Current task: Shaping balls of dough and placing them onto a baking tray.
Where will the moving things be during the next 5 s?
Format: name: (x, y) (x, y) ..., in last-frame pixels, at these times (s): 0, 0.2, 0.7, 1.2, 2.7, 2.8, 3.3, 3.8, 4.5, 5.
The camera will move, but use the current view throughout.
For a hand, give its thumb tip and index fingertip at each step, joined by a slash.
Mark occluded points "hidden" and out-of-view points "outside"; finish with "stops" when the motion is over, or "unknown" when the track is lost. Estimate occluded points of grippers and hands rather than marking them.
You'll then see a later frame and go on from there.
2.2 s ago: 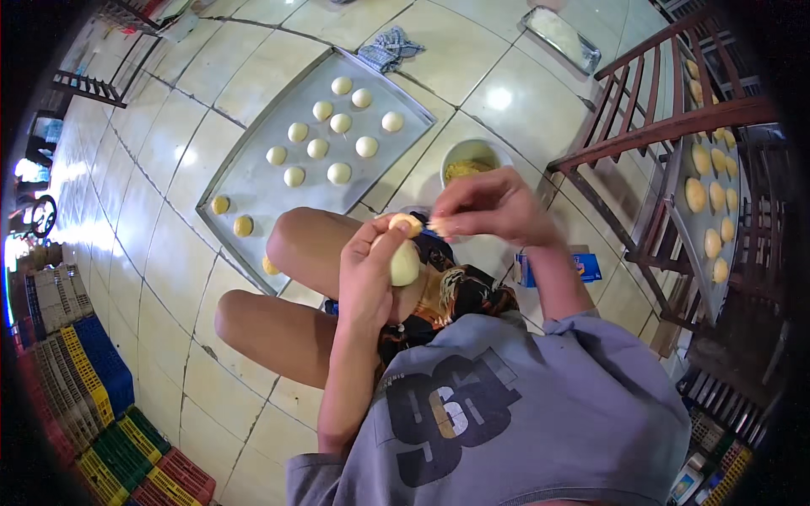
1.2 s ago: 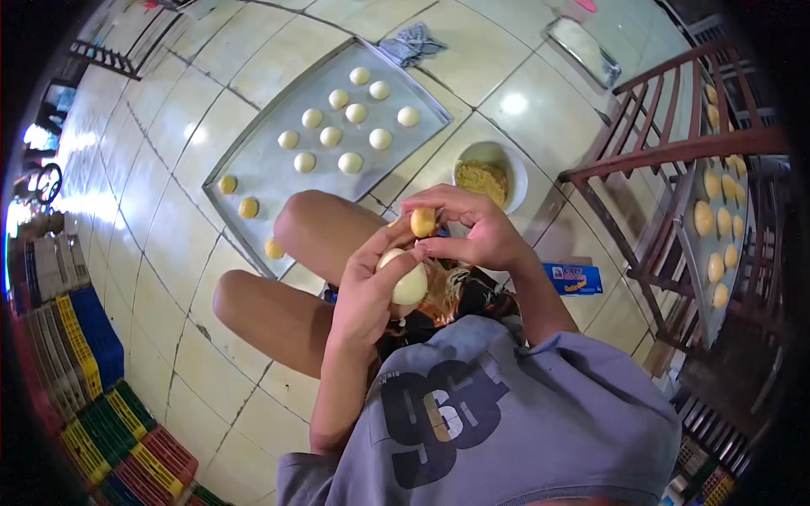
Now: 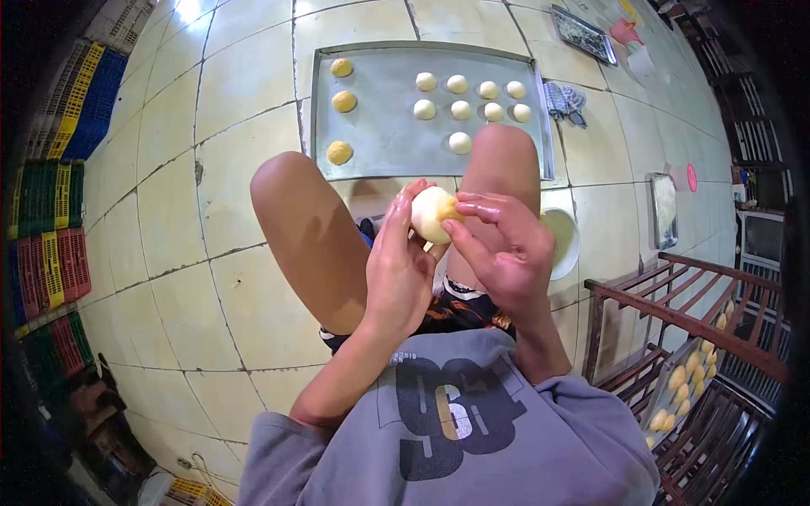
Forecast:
white dough ball: (433, 214) (428, 211) (431, 216) (445, 208) (425, 267) (421, 264) (422, 257) (411, 258) (401, 247) (393, 229)
small piece of yellow dough: (452, 210) (448, 218) (444, 225) (473, 210) (431, 267) (426, 265) (422, 257) (411, 258) (401, 247) (393, 229)
left hand: (406, 201)/(430, 187) (421, 207)/(430, 184) (428, 214)/(423, 173) (359, 161)/(404, 152) (445, 310)/(447, 250) (448, 303)/(445, 246) (400, 228)/(427, 226) (391, 231)/(422, 223) (362, 229)/(398, 211) (359, 220)/(384, 194)
right hand: (454, 237)/(456, 206) (451, 245)/(457, 207) (472, 209)/(467, 164) (424, 245)/(437, 160) (430, 242)/(420, 210) (431, 241)/(424, 205) (427, 246)/(421, 214) (433, 231)/(433, 205) (424, 231)/(434, 200) (440, 239)/(446, 207)

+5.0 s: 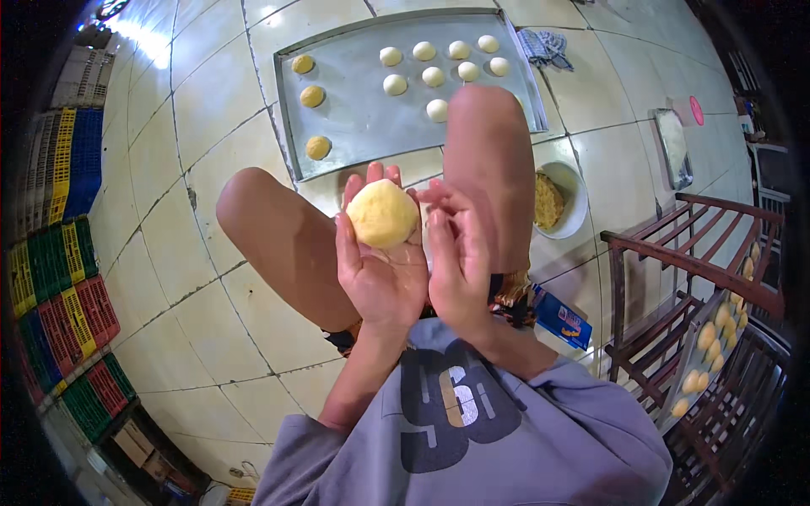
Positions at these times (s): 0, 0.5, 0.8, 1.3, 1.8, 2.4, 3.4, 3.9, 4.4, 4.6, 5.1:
white dough ball: (382, 214) (414, 221) (398, 218) (414, 230) (416, 244) (411, 236) (408, 235) (404, 230) (384, 222) (402, 228) (420, 238)
small piece of yellow dough: (382, 214) (412, 219) (395, 218) (412, 229) (413, 246) (411, 236) (408, 235) (404, 230) (384, 222) (402, 228) (420, 238)
left hand: (345, 212)/(366, 179) (381, 205)/(399, 186) (366, 206)/(384, 185) (393, 209)/(407, 193) (392, 216)/(411, 203) (379, 216)/(399, 203) (378, 215)/(398, 203) (367, 214)/(393, 198) (345, 217)/(375, 195) (350, 215)/(395, 197) (354, 213)/(412, 204)
right hand: (432, 215)/(433, 179) (426, 208)/(423, 171) (436, 192)/(441, 164) (422, 225)/(420, 194) (414, 217)/(418, 185) (422, 208)/(430, 180) (427, 203)/(439, 178) (433, 200)/(436, 178) (426, 250)/(401, 200) (437, 285)/(395, 228) (508, 172)/(419, 185)

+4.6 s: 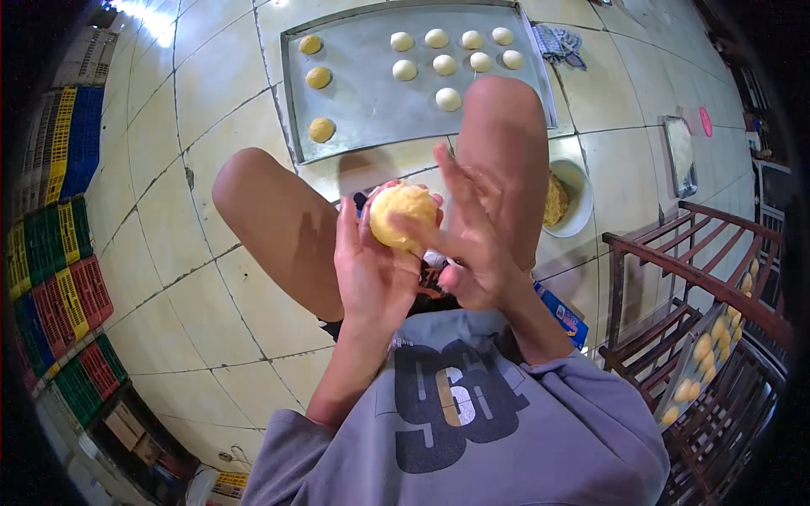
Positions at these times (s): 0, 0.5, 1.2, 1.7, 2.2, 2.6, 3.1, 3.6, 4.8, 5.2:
white dough ball: (402, 216) (419, 228) (420, 234) (445, 256) (430, 211) (397, 170) (383, 140) (372, 121) stops
small piece of yellow dough: (402, 216) (419, 228) (420, 234) (445, 256) (430, 211) (397, 170) (383, 140) (372, 121) stops
large lump of yellow dough: (556, 200) (556, 200) (556, 200) (556, 200) (556, 200) (556, 200) (556, 200) (556, 200) (514, 207) (516, 201)
left hand: (349, 200)/(396, 185) (353, 199)/(414, 192) (342, 201)/(421, 194) (384, 185)/(470, 222) (413, 192)/(439, 186) (390, 169)/(408, 162) (376, 149)/(381, 148) (354, 152)/(354, 153) (469, 220)/(469, 195) (468, 201)/(466, 181)
right hand: (436, 277)/(395, 216) (515, 165)/(422, 173) (491, 207)/(412, 202) (496, 170)/(415, 216) (464, 262)/(432, 212) (450, 172)/(430, 163) (417, 144)/(409, 143) (468, 134)/(462, 129) (516, 230)/(516, 232) (537, 206)/(538, 203)

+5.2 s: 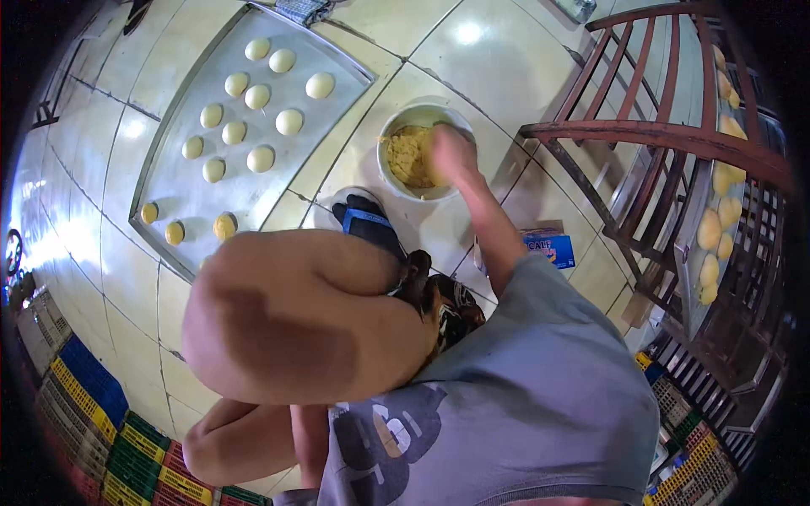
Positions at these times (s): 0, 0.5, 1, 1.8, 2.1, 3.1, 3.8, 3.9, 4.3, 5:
small piece of yellow dough: hidden hidden hidden hidden hidden hidden (454, 176) (452, 169) (468, 179) (272, 332)
large lump of yellow dough: (413, 157) (419, 172) (430, 175) (420, 170) (441, 134) (417, 155) (410, 171) stops
left hand: (343, 223)/(335, 199) (392, 190)/(382, 164) (388, 189)/(381, 166) (401, 180)/(393, 163) (407, 168)/(399, 146) (354, 218)/(349, 208) (233, 277)/(235, 267) (254, 279)/(255, 267) (183, 316)/(186, 269) (203, 331)/(191, 275)
right hand: (437, 144)/(439, 138) (415, 155)/(420, 160) (458, 216)/(444, 201) (428, 192)/(417, 168) (465, 179)/(458, 143) (457, 188)/(455, 186) (460, 183)/(457, 177) (465, 175)/(461, 170) (490, 181)/(479, 156) (312, 343)/(266, 329)

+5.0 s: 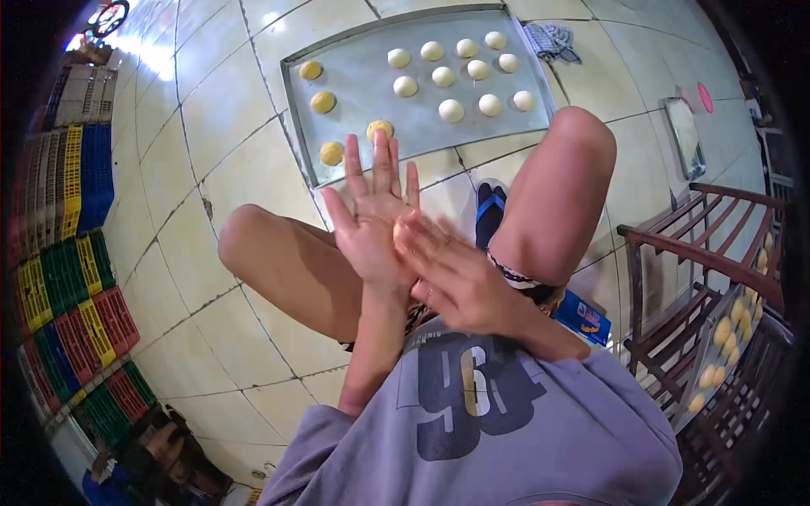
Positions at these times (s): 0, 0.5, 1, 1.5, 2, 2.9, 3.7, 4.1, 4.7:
white dough ball: (405, 86) (405, 86) (405, 86) (388, 127) (429, 210) (423, 286) (397, 280) (362, 337) (472, 348)
small piece of yellow dough: (401, 235) (438, 242) (465, 248) (432, 313) (466, 283) (439, 272) (375, 273) (386, 326) (424, 326)
left hand: (323, 189)/(358, 138) (315, 207)/(335, 157) (385, 203)/(405, 175) (388, 144)/(371, 121) (406, 194)/(419, 192) (433, 268)/(423, 238) (356, 266)/(377, 235) (410, 338)/(392, 284) (500, 349)/(494, 300)
right hand: (428, 269)/(405, 227) (417, 306)/(391, 266) (474, 245)/(465, 231) (439, 318)/(435, 306) (456, 303)/(468, 271) (444, 290)/(447, 275) (579, 257)/(586, 247) (440, 317)/(439, 278) (478, 343)/(447, 293)

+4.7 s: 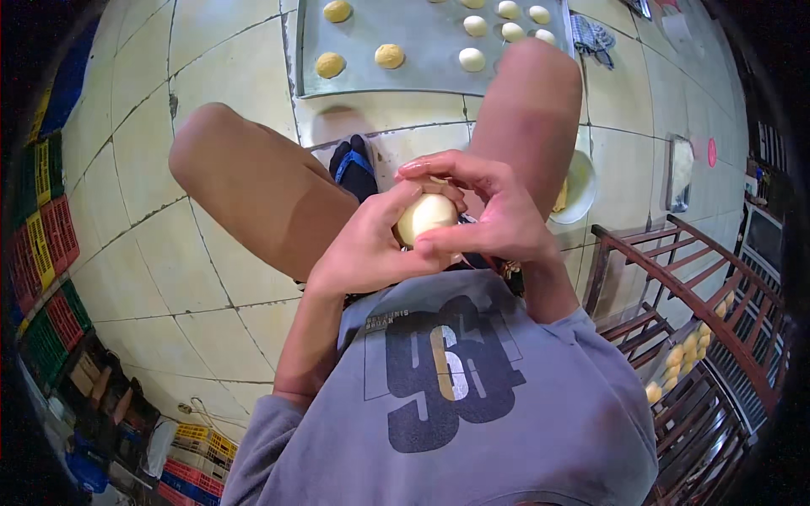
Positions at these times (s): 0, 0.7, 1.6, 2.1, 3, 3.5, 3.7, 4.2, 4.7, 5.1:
white dough ball: (428, 221) (409, 224) (395, 214) (383, 207) (376, 206) (377, 198) (377, 195) (361, 185) (392, 183) (381, 181)
small piece of yellow dough: (372, 213) (418, 223) (395, 214) (384, 208) (376, 207) (376, 198) (376, 195) (361, 184) (389, 184) (380, 182)
left hand: (447, 257)/(451, 204) (427, 264)/(435, 204) (372, 192)/(403, 177) (368, 180)/(393, 162) (348, 177)/(367, 152) (345, 172)/(361, 145) (339, 172)/(356, 147) (325, 166)/(344, 133) (365, 165)/(385, 148) (355, 165)/(370, 149)
right hand: (426, 241)/(407, 178) (412, 199)/(399, 163) (403, 190)/(399, 148) (395, 193)/(403, 148) (390, 186)/(388, 149) (399, 179)/(396, 145) (398, 180)/(394, 149) (419, 178)/(408, 156) (409, 173)/(414, 140) (387, 180)/(404, 145)

